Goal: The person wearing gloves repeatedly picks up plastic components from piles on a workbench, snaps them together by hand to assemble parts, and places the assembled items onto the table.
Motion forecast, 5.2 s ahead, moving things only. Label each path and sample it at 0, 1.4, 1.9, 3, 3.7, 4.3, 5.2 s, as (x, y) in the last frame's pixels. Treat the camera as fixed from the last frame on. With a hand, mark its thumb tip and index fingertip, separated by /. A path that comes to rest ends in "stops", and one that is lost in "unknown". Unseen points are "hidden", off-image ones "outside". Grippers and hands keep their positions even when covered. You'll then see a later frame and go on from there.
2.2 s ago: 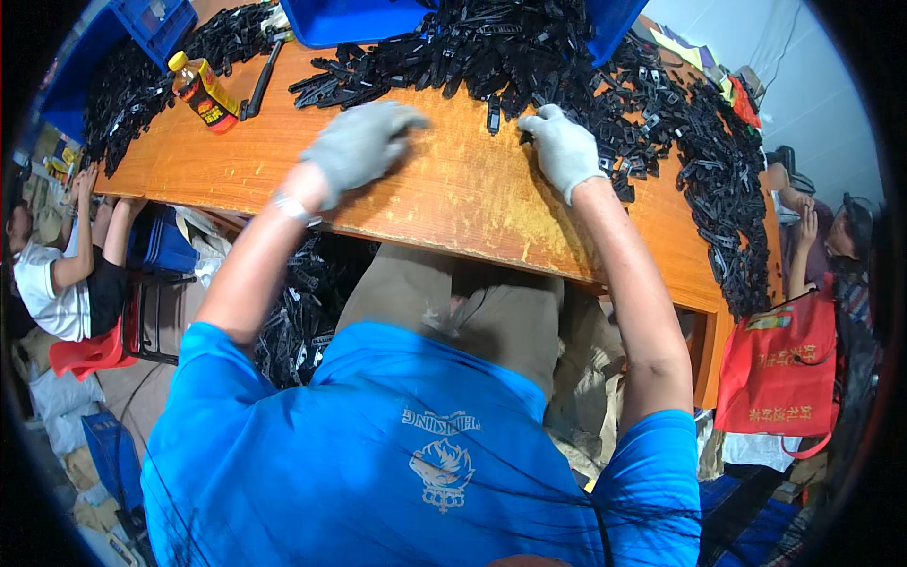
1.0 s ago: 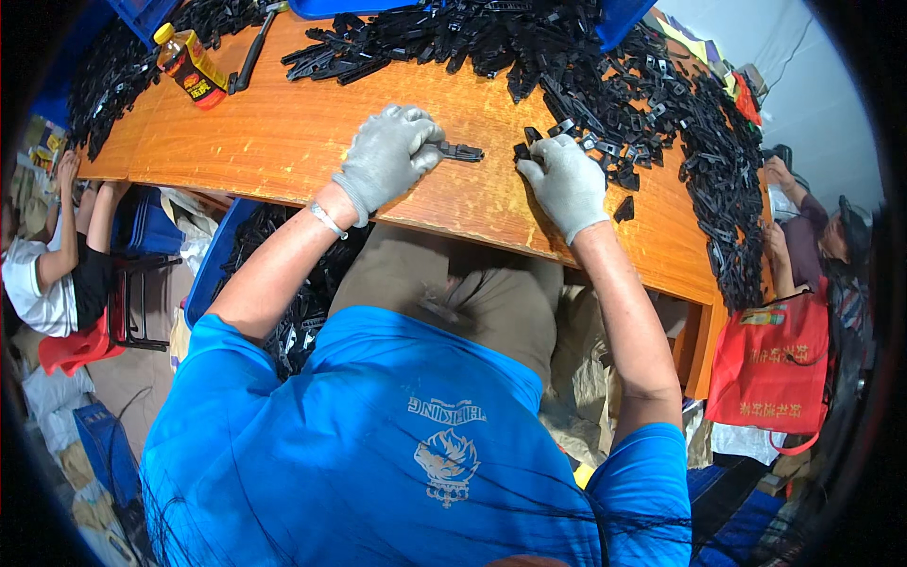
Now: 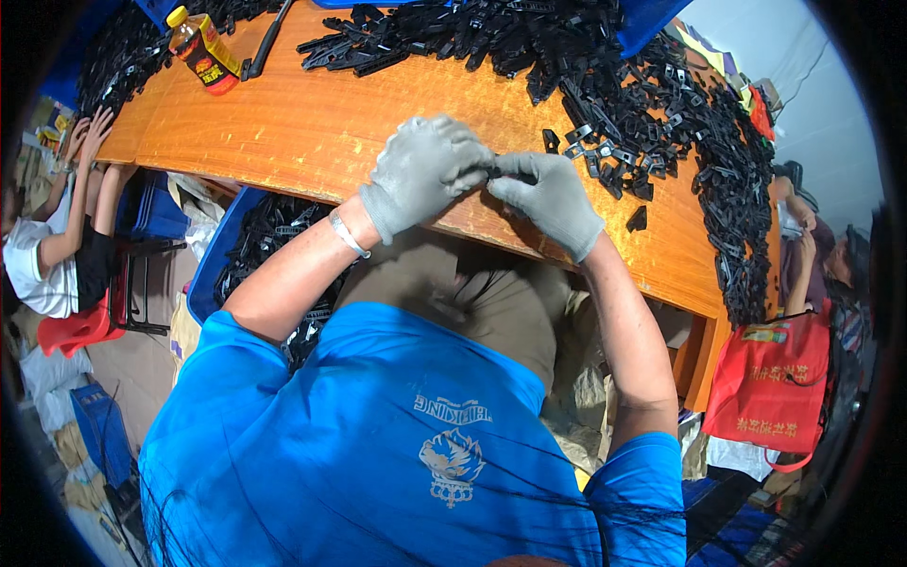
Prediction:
long black plastic clip: hidden hidden hidden (466, 145) (461, 173) stops
small black plastic cap: hidden (538, 136) (540, 170) (493, 149) hidden hidden hidden
long black plastic clip: hidden hidden hidden hidden (547, 126) (516, 135) (499, 127)
small black plastic cap: hidden hidden hidden hidden (578, 133) (547, 162) (522, 132)
left hand: (481, 182)/(483, 163) (514, 102)/(530, 91) (524, 115)/(524, 107) (453, 149)/(454, 140) (511, 119)/(530, 107) (500, 133)/(503, 123) (484, 133)/(485, 121)
right hand: (491, 187)/(489, 180) (536, 140)/(537, 132) (534, 173)/(536, 167) (497, 161)/(497, 149) (572, 162)/(570, 150) (548, 169)/(557, 158) (530, 144)/(533, 136)

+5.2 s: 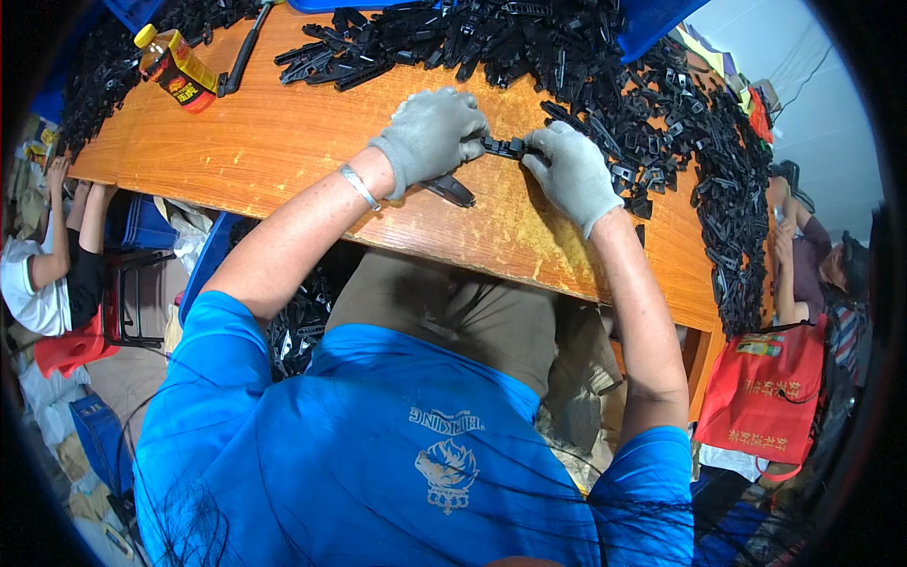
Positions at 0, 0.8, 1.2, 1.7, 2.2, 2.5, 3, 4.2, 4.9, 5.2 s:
long black plastic clip: (493, 145) (485, 191) stops
long black plastic clip: hidden (563, 132) (566, 150) (542, 144) (519, 141) (482, 155) (480, 173) stops
small black plastic cap: hidden hidden (596, 153) (567, 148) (532, 144) hidden hidden hidden hidden hidden
long black plastic clip: hidden hidden hidden hidden hidden hidden hidden (525, 141) (507, 172) (507, 172)
small black plastic cap: hidden hidden hidden hidden hidden hidden (576, 206) (544, 143) hidden hidden
left hand: (477, 148)/(478, 135) (538, 136)/(546, 123) (550, 137)/(544, 132) (526, 143)/(523, 129) (511, 149)/(507, 137) (462, 143)/(471, 138) (560, 121)/(564, 111) (506, 140)/(505, 129) (594, 127)/(602, 124) (603, 133)/(603, 126)
right hand: (526, 160)/(529, 152) (573, 162)/(570, 154) (587, 162)/(597, 151) (564, 159)/(570, 147) (526, 154)/(532, 151) (574, 164)/(575, 153) (576, 212)/(579, 205) (540, 148)/(539, 136) (588, 145)/(592, 147) (610, 161)/(607, 146)

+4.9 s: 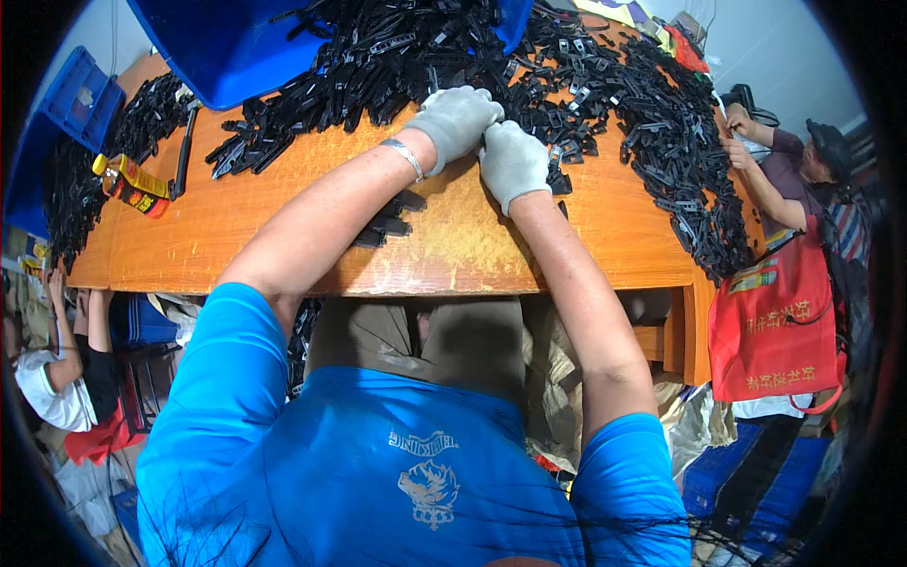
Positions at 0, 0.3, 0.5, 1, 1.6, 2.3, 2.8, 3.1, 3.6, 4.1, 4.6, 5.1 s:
long black plastic clip: hidden hidden hidden (414, 143) (411, 172) (407, 160) (413, 183) hidden hidden hidden hidden hidden
small black plastic cap: hidden hidden hidden (460, 179) (430, 168) (417, 160) hidden hidden hidden hidden hidden hidden
bunch of long black plastic pieces: hidden hidden hidden hidden hidden hidden hidden hidden (233, 161) (276, 151) (316, 174) (306, 173)
small black plastic cap: hidden hidden hidden hidden hidden hidden hidden hidden (468, 176) (424, 182) (392, 186) (392, 186)
left hand: (484, 126)/(493, 120) (495, 128)/(494, 121) (488, 131)/(491, 123) (419, 156)/(419, 136) (391, 177)/(388, 161) (403, 173)/(400, 158) (412, 197)/(417, 145) (385, 242)/(392, 205) (217, 317)/(211, 301) (271, 151)/(254, 129) (288, 184)/(270, 157) (349, 215)/(342, 207)
right hand: (486, 145)/(492, 145) (510, 152)/(502, 138) (523, 142)/(525, 125) (439, 189)/(449, 171) (432, 178)/(438, 169) (414, 172)/(416, 161) (517, 172)/(519, 161) (526, 209)/(529, 191) (487, 180)/(483, 162) (449, 182)/(446, 166) (406, 213)/(418, 203) (409, 229)/(403, 217)

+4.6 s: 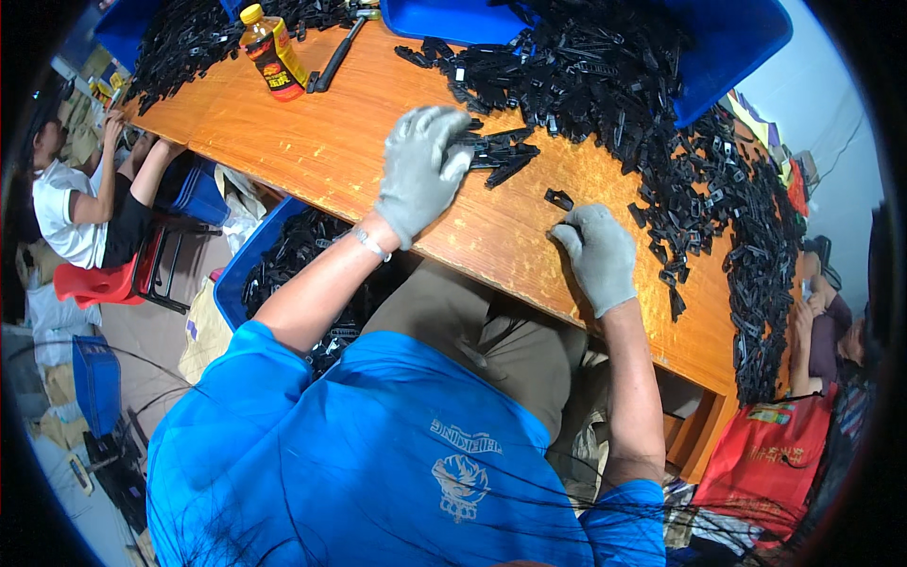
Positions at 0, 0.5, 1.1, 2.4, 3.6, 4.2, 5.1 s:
bunch of long black plastic pieces: (493, 150) (475, 144) stops
long black plastic clip: hidden (527, 202) (537, 212) (498, 228) (500, 247) stops
small black plastic cap: (558, 198) (558, 198) (558, 198) (558, 198) (540, 218) (514, 207) hidden
small black plastic cap: hidden (553, 235) (564, 242) (511, 228) hidden hidden hidden
long black plastic clip: hidden hidden hidden hidden (503, 211) (503, 208) (517, 235)
left hand: (464, 144)/(461, 109) (504, 204)/(501, 194) (509, 241)/(528, 229) (490, 235)/(492, 223) (484, 216)/(479, 203) (498, 211)/(496, 203) (514, 174)/(509, 166)
right hand: (555, 230)/(567, 226) (553, 246)/(553, 233) (565, 251)/(572, 239) (509, 242)/(518, 233) (542, 229)/(543, 212) (515, 220)/(517, 206) (594, 230)/(592, 220)

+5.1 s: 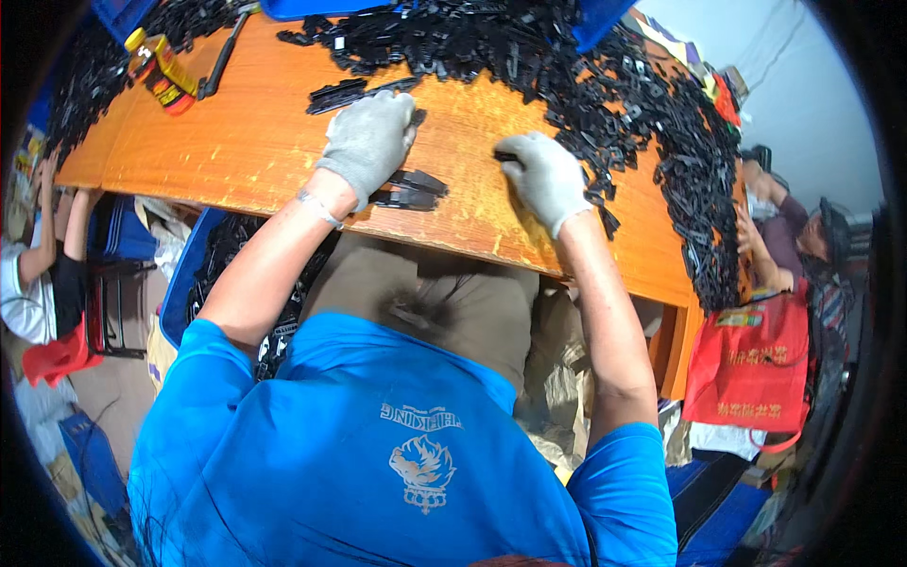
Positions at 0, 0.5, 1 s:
long black plastic clip: (417, 118) (436, 150) (443, 156)
small black plastic cap: (505, 156) (500, 154) (473, 151)
left hand: (410, 125)/(403, 117) (420, 129)/(430, 123) (444, 158)/(442, 151)
right hand: (506, 163)/(502, 154) (502, 164)/(497, 150) (452, 160)/(457, 151)

